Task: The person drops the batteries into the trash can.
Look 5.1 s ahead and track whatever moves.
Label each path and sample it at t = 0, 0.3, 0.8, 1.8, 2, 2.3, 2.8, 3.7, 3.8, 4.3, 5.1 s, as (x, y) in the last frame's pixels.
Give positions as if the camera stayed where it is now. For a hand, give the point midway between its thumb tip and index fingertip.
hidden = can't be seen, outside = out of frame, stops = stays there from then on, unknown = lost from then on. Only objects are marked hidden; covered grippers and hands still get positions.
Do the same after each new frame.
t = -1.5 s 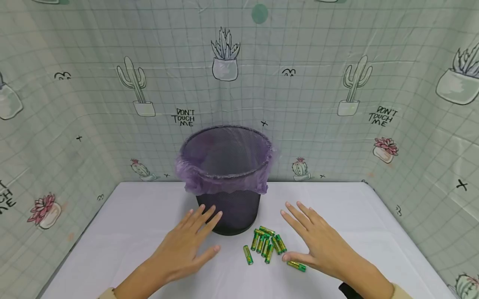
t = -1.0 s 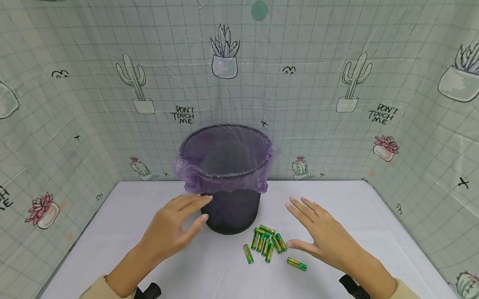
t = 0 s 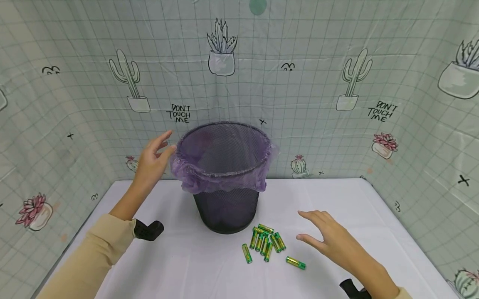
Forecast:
black mesh trash can with purple liner: (224, 176) (224, 176) (224, 176) (225, 177) (226, 178) (227, 181) (228, 183) (232, 186) stops
green and gold battery: (296, 263) (296, 263) (296, 263) (296, 264) (297, 264) (302, 258) (304, 237) (296, 192) (293, 187) (282, 175) hidden
left hand: (177, 138) (177, 140) (186, 143) (189, 148) (190, 148) (190, 150) (191, 152) (194, 155) stops
right hand: (299, 224) (299, 234) (302, 259) (305, 267) (306, 266) (310, 261) (314, 240) (308, 195) (305, 192) (295, 179) (279, 173)

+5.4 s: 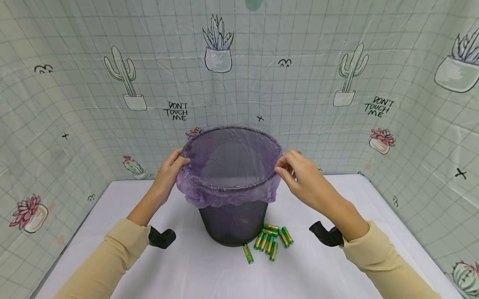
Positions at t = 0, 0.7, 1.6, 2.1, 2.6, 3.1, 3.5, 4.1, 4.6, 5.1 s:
green and gold battery: (288, 236) (288, 236) (288, 236) (288, 236) (288, 236) (286, 233) (289, 233) (290, 230) (298, 204) (297, 169)
right hand: (279, 170) (297, 196) (296, 220) (294, 229) (293, 239) (292, 240) (295, 239) (299, 232) (307, 205) (308, 174)

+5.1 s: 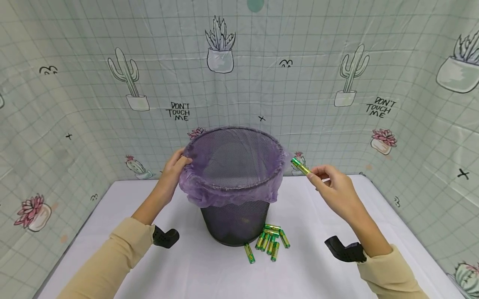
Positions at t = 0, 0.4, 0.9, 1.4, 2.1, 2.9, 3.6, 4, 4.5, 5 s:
green and gold battery: (301, 167) (286, 161) (269, 165) hidden hidden hidden hidden hidden hidden hidden
right hand: (310, 174) (295, 168) (281, 168) (281, 169) (295, 189) (294, 228) (291, 240) stops

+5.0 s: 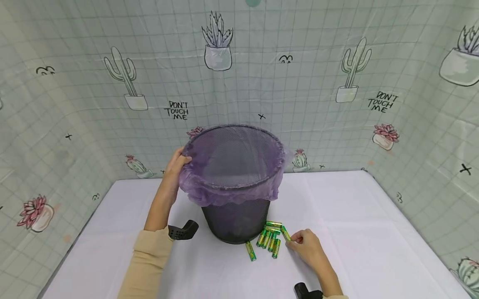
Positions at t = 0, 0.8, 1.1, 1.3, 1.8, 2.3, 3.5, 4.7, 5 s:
green and gold battery: (287, 235) (291, 222) (296, 207) (299, 198) (304, 172) (271, 163) hidden hidden hidden
right hand: (290, 241) (297, 227) (302, 212) (307, 203) (314, 180) (282, 170) (283, 178) (286, 224) (284, 223)

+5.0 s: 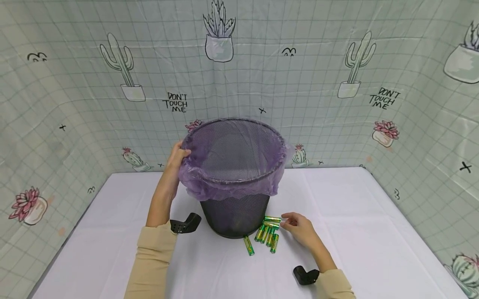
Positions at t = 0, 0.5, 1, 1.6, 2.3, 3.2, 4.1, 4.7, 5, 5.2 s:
green and gold battery: (272, 219) (272, 219) (273, 220) (274, 219) (291, 191) (285, 152) hidden hidden hidden hidden
right hand: (283, 219) (282, 218) (281, 219) (283, 219) (300, 194) (296, 158) (272, 164) (292, 180) (288, 200) (286, 211)

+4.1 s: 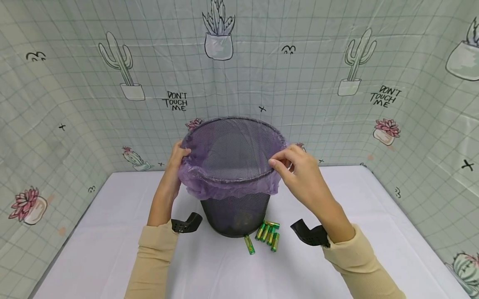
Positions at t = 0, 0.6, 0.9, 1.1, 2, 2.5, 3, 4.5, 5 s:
green and gold battery: (272, 223) (272, 223) (272, 223) (272, 223) (272, 224) (272, 223) (277, 214) (264, 152) (256, 154)
right hand: (272, 163) (292, 179) (288, 199) (286, 210) (281, 225) (282, 225) (287, 215) (279, 157) (266, 155)

